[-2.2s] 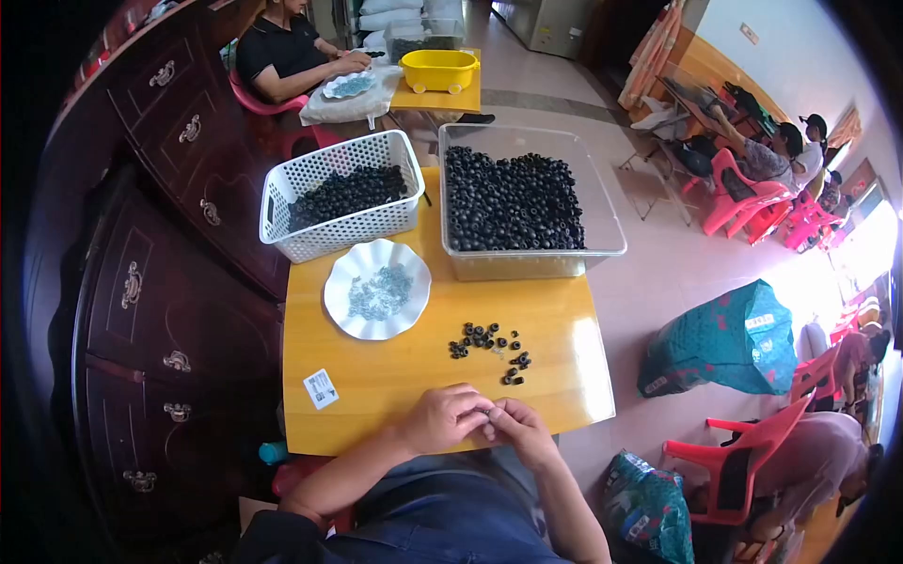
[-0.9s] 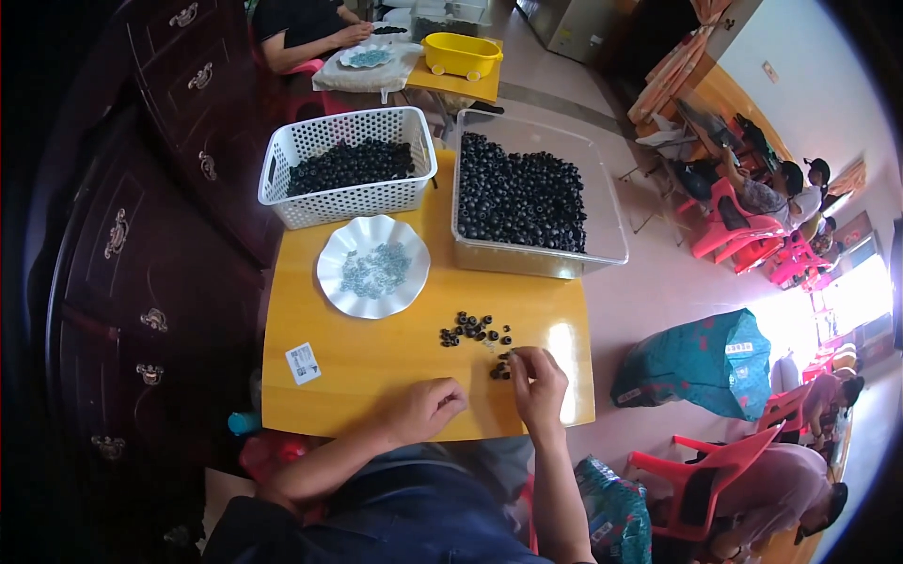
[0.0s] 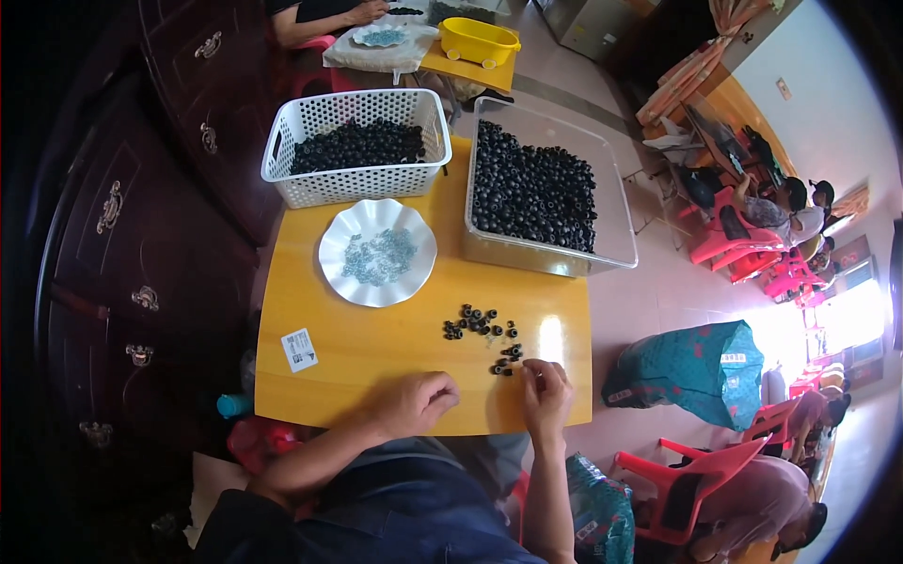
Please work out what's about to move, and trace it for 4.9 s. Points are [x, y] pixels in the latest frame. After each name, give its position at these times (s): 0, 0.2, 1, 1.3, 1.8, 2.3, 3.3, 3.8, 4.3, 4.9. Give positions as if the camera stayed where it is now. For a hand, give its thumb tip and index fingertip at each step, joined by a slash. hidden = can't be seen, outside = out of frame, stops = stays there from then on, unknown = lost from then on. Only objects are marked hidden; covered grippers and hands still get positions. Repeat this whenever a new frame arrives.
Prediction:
round black plastic cap: [506, 372] [506, 372] [506, 372] [506, 372] [506, 372] [490, 367] [492, 380] [484, 386] [485, 386] [479, 394]
right hand: [528, 369]/[530, 365] [527, 376]/[529, 370] [515, 381]/[521, 372] [512, 379]/[518, 371] [511, 379]/[518, 372] [499, 375]/[501, 363] [488, 386]/[494, 378] [480, 394]/[482, 380] [478, 393]/[480, 377] [481, 398]/[476, 387]

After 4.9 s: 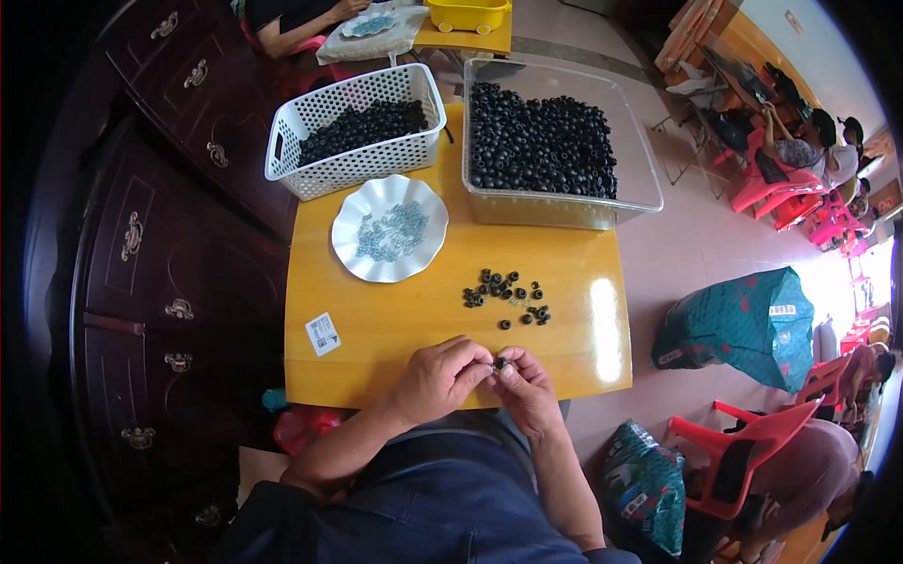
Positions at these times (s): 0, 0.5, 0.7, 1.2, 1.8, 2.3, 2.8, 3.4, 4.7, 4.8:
round black plastic cap: [499, 362] [494, 369] [493, 373] [514, 370] [539, 363] [534, 361] [543, 364] stops
small black plastic insert: hidden hidden hidden hidden [463, 280] [463, 280] [465, 273] hidden [470, 339] [471, 339]
left hand: [487, 366]/[484, 362] [484, 368]/[480, 364] [483, 376]/[479, 371] [459, 322]/[460, 308] [459, 315]/[460, 311] [452, 288]/[450, 282] [463, 274]/[460, 268] [466, 273]/[468, 270] [458, 328]/[467, 323] [460, 331]/[467, 327]
right hand: [506, 367]/[501, 356] [492, 373]/[489, 362] [489, 376]/[486, 366] [507, 372]/[501, 361] [529, 364]/[521, 350] [525, 363]/[518, 351] [531, 363]/[523, 351] [517, 360]/[509, 347] [513, 355]/[508, 341] [512, 354]/[507, 341]

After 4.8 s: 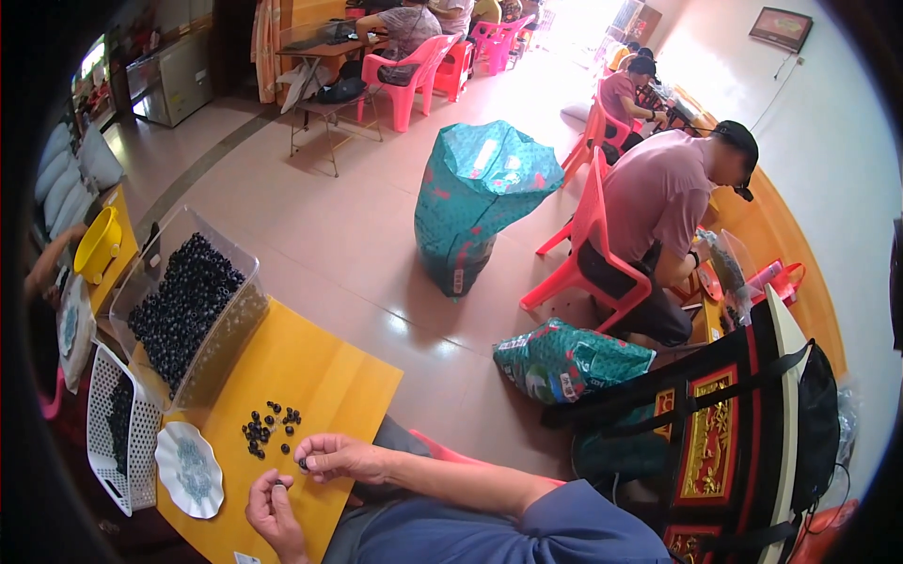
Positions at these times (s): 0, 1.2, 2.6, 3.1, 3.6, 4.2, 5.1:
round black plastic cap: [303, 462] [305, 482] [308, 478] [310, 480] [311, 485] [309, 484] [317, 499]
small black plastic insert: [279, 482] [297, 505] [300, 481] [303, 484] [307, 488] [306, 488] hidden
left hand: [272, 484]/[273, 476] [297, 508]/[287, 507] [310, 488]/[296, 482] unknown
right hand: [307, 460]/[298, 456] [308, 478]/[300, 475] [315, 476]/[307, 472] [315, 474]/[307, 473] [315, 481]/[307, 479] [315, 477]/[305, 478] [318, 492]/[313, 482]

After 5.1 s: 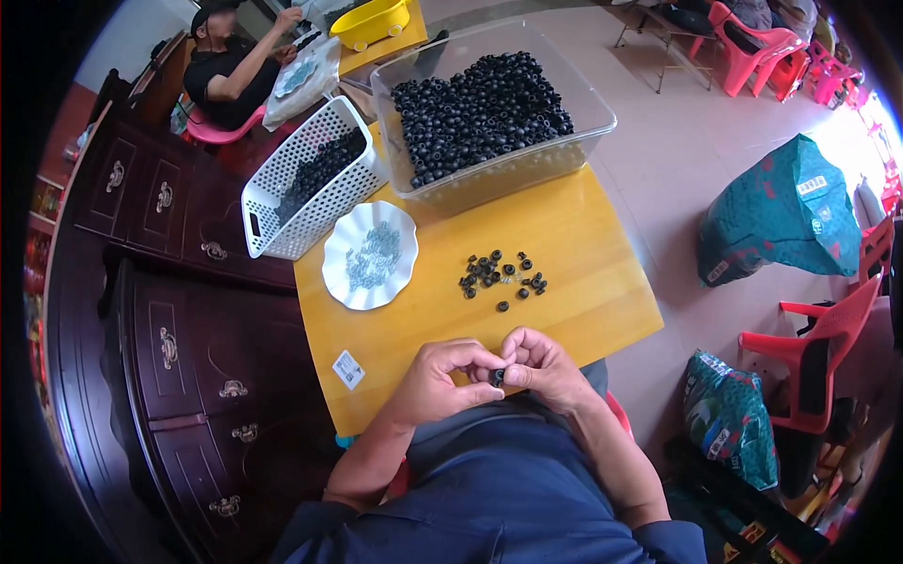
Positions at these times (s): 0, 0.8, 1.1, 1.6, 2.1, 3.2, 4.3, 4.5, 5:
round black plastic cap: [497, 376] [506, 386] [501, 384] [491, 371] [469, 365] hidden hidden hidden hidden
round black plastic cap: [522, 293] [522, 293] [522, 293] [522, 293] [522, 293] [522, 292] [529, 313] [529, 312] [517, 321]
left hand: [498, 394]/[502, 369] [511, 401]/[507, 382] [507, 394]/[501, 381] [499, 382]/[491, 368] [482, 377]/[468, 358] [293, 207]/[289, 189] [483, 292]/[477, 283] [479, 290]/[477, 285] [478, 331]/[477, 321]
right hand: [506, 373]/[506, 358] [511, 390]/[511, 367] [507, 384]/[507, 362] [507, 366]/[502, 354] [509, 351]/[504, 346] [535, 310]/[532, 300] [532, 320]/[533, 310] [535, 318]/[536, 309] [525, 324]/[518, 314]

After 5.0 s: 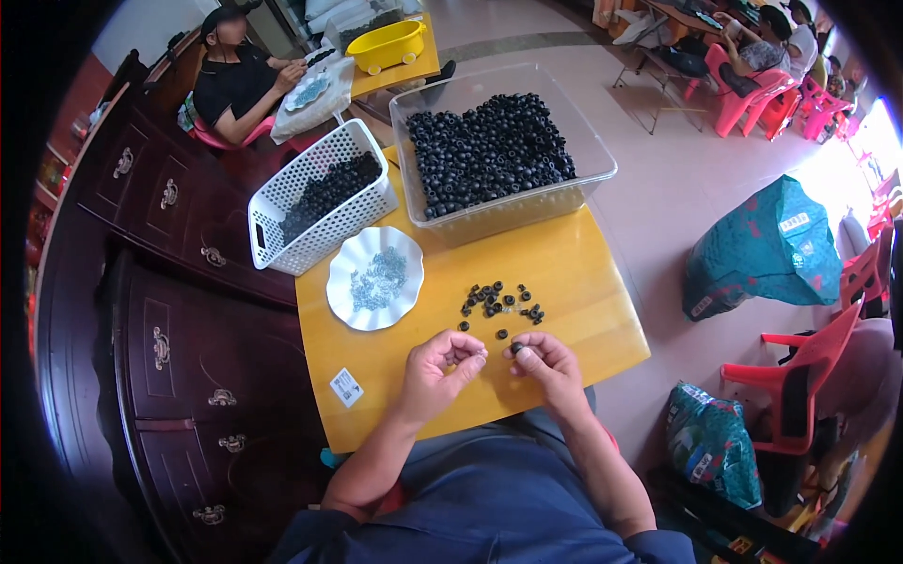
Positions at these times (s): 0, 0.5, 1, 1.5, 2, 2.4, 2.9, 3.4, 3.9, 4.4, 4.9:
round black plastic cap: [516, 348] [523, 355] [508, 369] [496, 390] [514, 374] [517, 371] [514, 368] [504, 370] stops
tiny clear plastic disc: [483, 352] [495, 366] [505, 372] hidden hidden hidden hidden hidden hidden hidden hidden
small black plastic insert: hidden hidden hidden hidden hidden hidden [459, 318] [496, 369] stops
left hand: [479, 357]/[479, 348] [493, 371]/[488, 361] [502, 377]/[500, 368] [496, 393]/[497, 376] [453, 316]/[454, 305] [464, 313]/[465, 304] [457, 324]/[454, 319] [493, 370]/[495, 362] stops
right hand: [523, 352]/[516, 343] [534, 357]/[520, 350] [518, 369]/[501, 364] [508, 384]/[491, 386] [527, 370]/[512, 372] [529, 366]/[514, 367] [524, 365]/[509, 360] [516, 367]/[501, 362] stops

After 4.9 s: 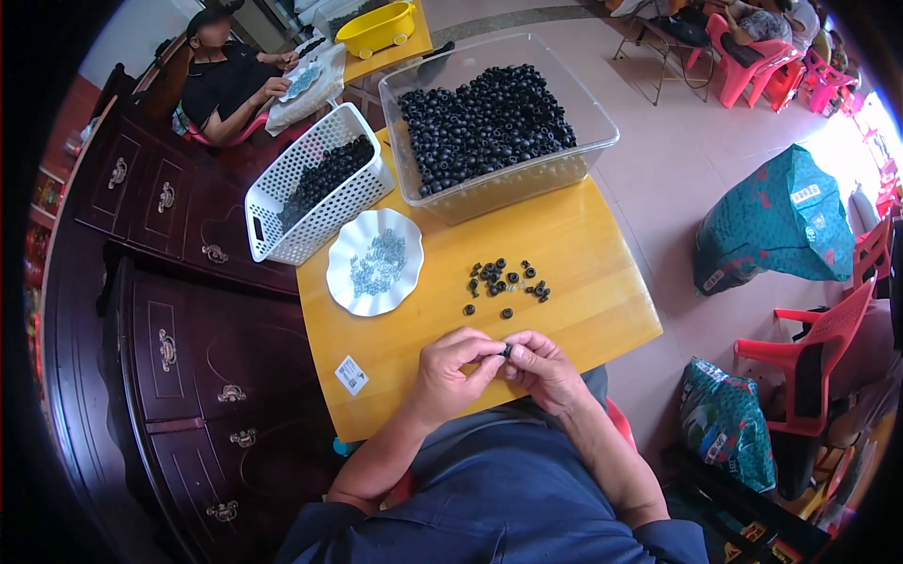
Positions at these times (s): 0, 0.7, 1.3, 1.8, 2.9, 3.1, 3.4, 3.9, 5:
round black plastic cap: [508, 350] [502, 363] [496, 379] [494, 383] hidden hidden hidden hidden hidden
left hand: [499, 357]/[502, 348] [497, 373]/[503, 348] [500, 392]/[501, 375] [498, 394]/[495, 381] [315, 204]/[309, 189] [393, 246]/[397, 244] [506, 305]/[508, 299] [507, 298]/[501, 299] [507, 345]/[503, 339]
right hand: [517, 349]/[507, 343] [509, 358]/[510, 350] [501, 380]/[510, 361] [498, 379]/[506, 364] [498, 356]/[500, 358] [504, 350]/[504, 349] [504, 353]/[504, 349] [504, 355]/[504, 350] [519, 335]/[512, 345]

